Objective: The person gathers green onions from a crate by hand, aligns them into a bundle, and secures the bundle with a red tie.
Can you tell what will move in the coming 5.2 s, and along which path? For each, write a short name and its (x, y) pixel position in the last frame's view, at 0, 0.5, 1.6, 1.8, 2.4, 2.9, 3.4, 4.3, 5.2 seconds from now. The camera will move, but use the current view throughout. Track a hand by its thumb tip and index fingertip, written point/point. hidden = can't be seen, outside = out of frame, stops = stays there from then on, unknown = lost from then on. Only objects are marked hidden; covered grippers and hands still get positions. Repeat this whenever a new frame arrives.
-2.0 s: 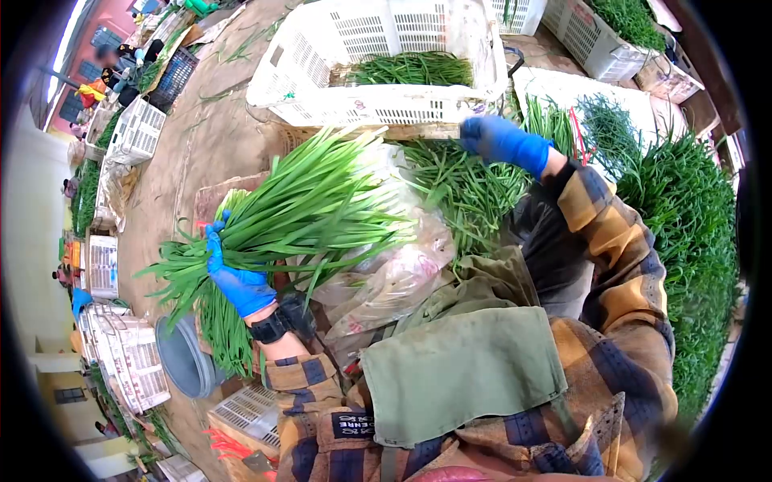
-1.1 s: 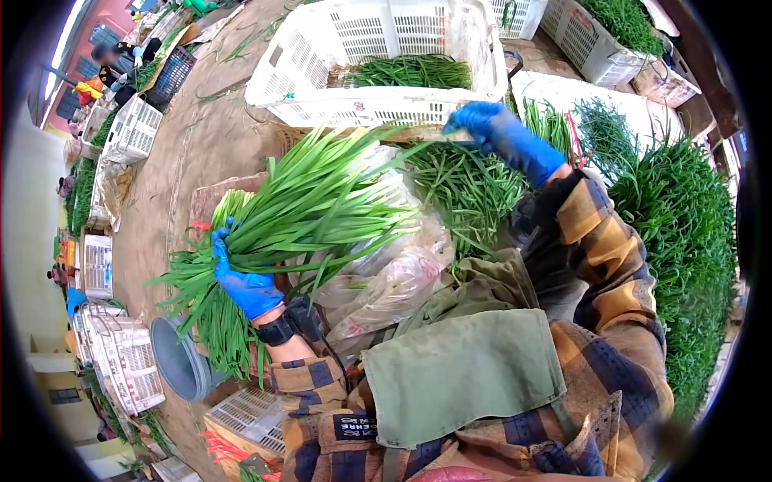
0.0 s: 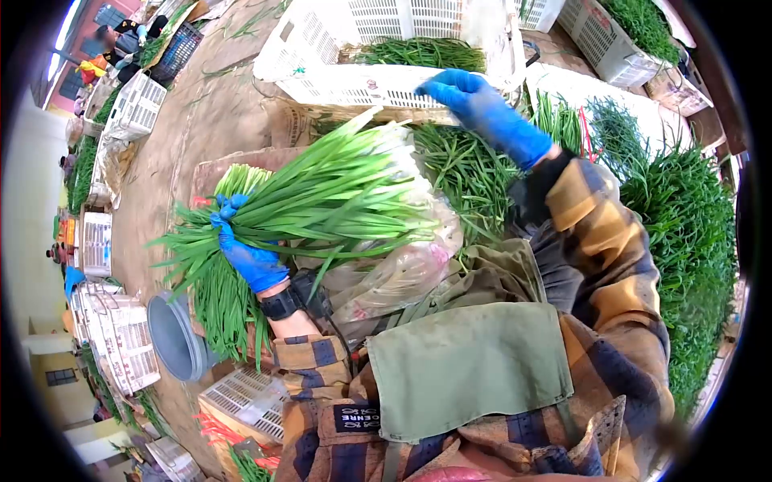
bunch of green onions: (296, 205) (299, 192) (299, 165) (293, 153) (308, 150) (297, 115) (372, 109) (322, 176) (305, 197)
left hand: (214, 216)/(225, 204) (210, 203)/(222, 196) (198, 184)/(209, 178) (210, 165)/(218, 164) (218, 157)/(226, 156) (208, 103)/(222, 97) (296, 118)/(313, 76) (231, 161)/(236, 146) (214, 227)/(212, 215)
right hand: (428, 87)/(419, 86) (370, 176)/(364, 161) (468, 157)/(470, 137) (407, 188)/(383, 150) (465, 109)/(448, 111) (433, 139)/(438, 35) (381, 169)/(348, 124) (428, 180)/(430, 156) (442, 171)/(436, 163)

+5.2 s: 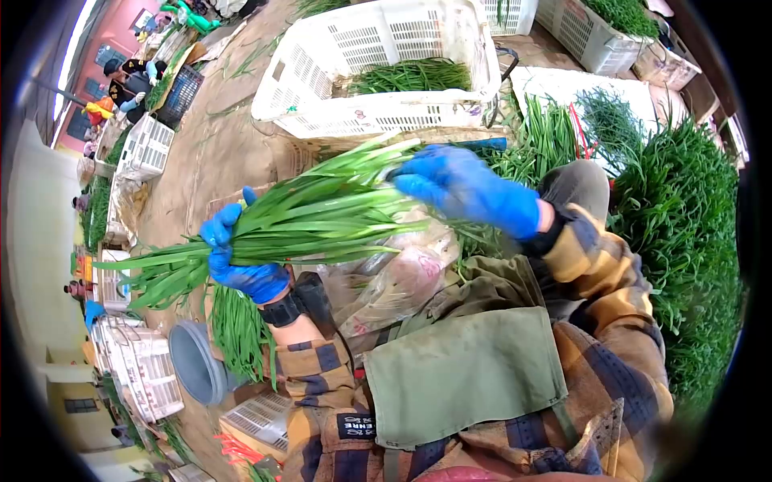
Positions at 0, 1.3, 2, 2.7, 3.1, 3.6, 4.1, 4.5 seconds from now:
bunch of green onions: (296, 223) (296, 228) (287, 239) (296, 227) (301, 216) (292, 222) (285, 222) (264, 194)
left hand: (221, 252)/(219, 242) (221, 247)/(223, 240) (219, 256)/(221, 240) (219, 241)/(232, 240) (220, 240)/(231, 237) (233, 244)/(239, 239) (222, 247)/(229, 246) (182, 219)/(194, 233)
right hand: (406, 187)/(405, 181) (464, 119)/(468, 129) (377, 193)/(379, 190) (419, 195)/(407, 156) (381, 182)/(386, 190) (437, 133)/(445, 150) (404, 188)/(416, 190) (389, 277)/(376, 267)

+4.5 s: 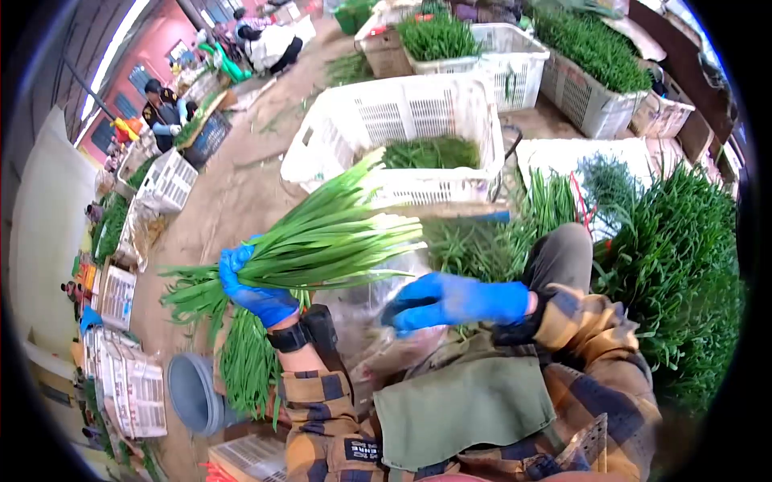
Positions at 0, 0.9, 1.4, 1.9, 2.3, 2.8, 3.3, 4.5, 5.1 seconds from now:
bunch of green onions: (302, 247) (450, 219) (417, 304) (395, 312) (379, 319) (379, 318) (389, 313) (413, 297) (404, 319)
left hand: (227, 254)/(237, 268) (450, 274)/(482, 253) (347, 282)/(353, 247) (355, 282)/(357, 260) (368, 292)/(358, 257) (381, 293)/(373, 257) (367, 280)/(365, 258) (381, 270)/(381, 259) (310, 266)/(322, 267)
right hand: (402, 318)/(391, 313) (449, 171)/(422, 187) (432, 325)/(407, 285) (396, 331)/(389, 289) (396, 340)/(377, 313) (265, 276)/(271, 243) (355, 266)/(342, 225) (388, 276)/(375, 252) (532, 161)/(517, 160)

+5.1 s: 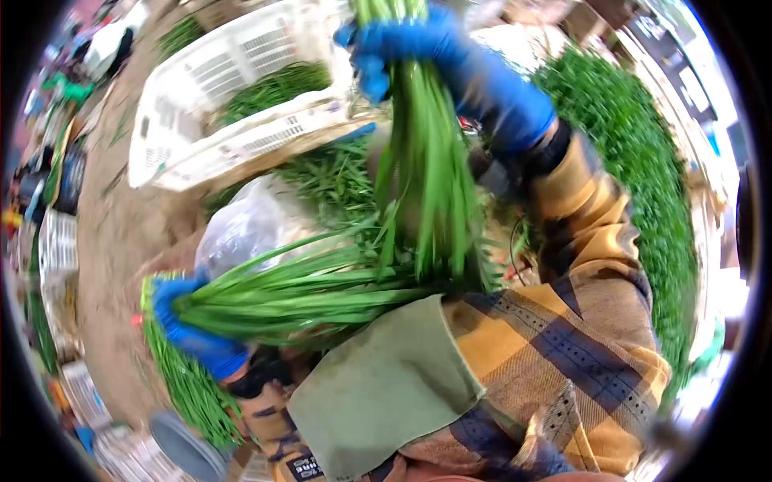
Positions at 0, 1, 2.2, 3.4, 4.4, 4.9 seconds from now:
bunch of green onions: (289, 301) (293, 252) (193, 235) (104, 416) (164, 360) (170, 352)
small handful of green onions: (425, 139) (471, 216) hidden hidden hidden hidden
left hand: (164, 293)/(175, 288) (175, 194)/(187, 174) (154, 168)/(158, 166) (101, 402)/(97, 398) (167, 354)/(157, 351) (175, 348)/(168, 346)
right hand: (370, 45)/(348, 53) (450, 172)/(456, 168) (185, 204)/(159, 145) (139, 291)/(134, 294) (148, 323)/(146, 323) (119, 276)/(120, 282)

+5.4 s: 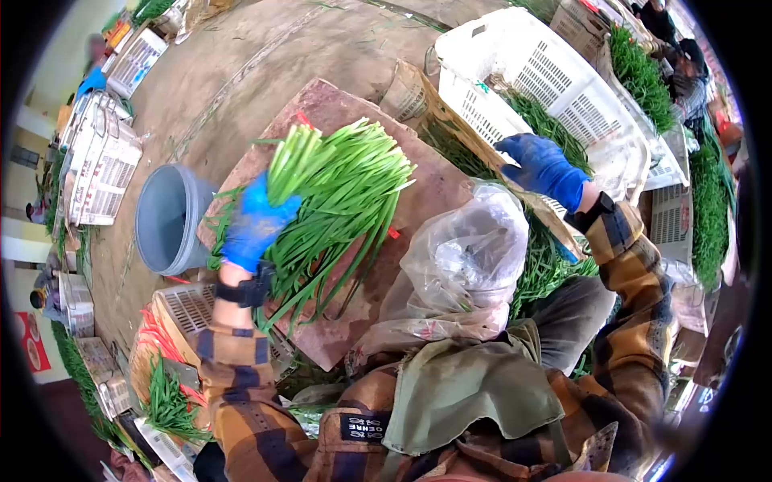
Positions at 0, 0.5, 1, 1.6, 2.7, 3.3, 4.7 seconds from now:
bunch of green onions: (275, 193) (312, 187) (312, 191) (300, 190) (288, 203) (299, 202) (303, 195)
red tie: (303, 120) (303, 120) (303, 120) (303, 120) (303, 120) (303, 120) (328, 155)
left hand: (297, 196)/(287, 172) (340, 155)/(314, 123) (371, 201)/(333, 135) (362, 193)/(333, 133) (362, 192)/(328, 146) (356, 197)/(336, 157) (314, 138)/(315, 133)
right hand: (501, 165)/(501, 154) (393, 177)/(386, 198) (368, 154)/(354, 166) (380, 135)/(380, 131) (325, 149)/(336, 148) (388, 195)/(377, 183) (326, 156)/(323, 149)

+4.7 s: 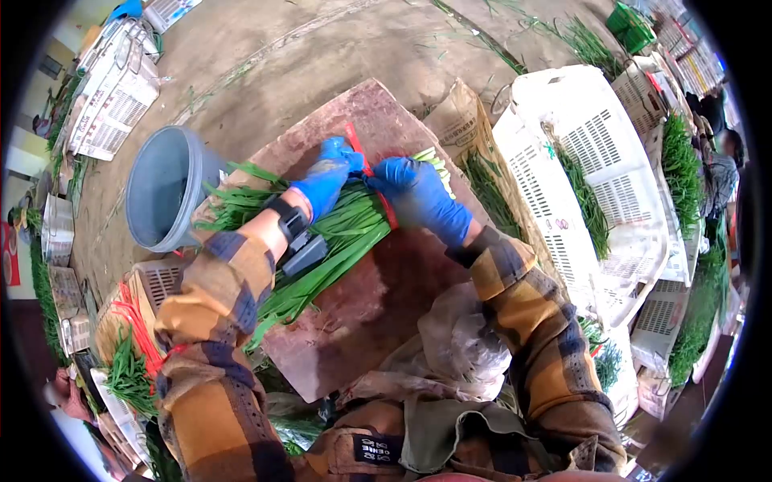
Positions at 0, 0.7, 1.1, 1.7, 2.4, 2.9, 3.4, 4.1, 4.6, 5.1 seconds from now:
bunch of green onions: (332, 223) (318, 228) (312, 238) (307, 239) (308, 218) (647, 459) (708, 372) (651, 426) hidden hidden
red tie: (372, 181) (386, 197) (388, 214) (393, 219) (383, 167) (711, 331) (710, 348) (671, 350) (645, 425) (703, 380)
left hand: (360, 156)/(362, 148) (389, 200)/(388, 185) (385, 210)/(384, 189) (391, 207)/(383, 191) (394, 174)/(356, 130) unknown
right hand: (373, 187)/(371, 178) (381, 183)/(391, 176) (373, 187)/(378, 179) (380, 187)/(372, 178) (386, 167)/(395, 165) unknown

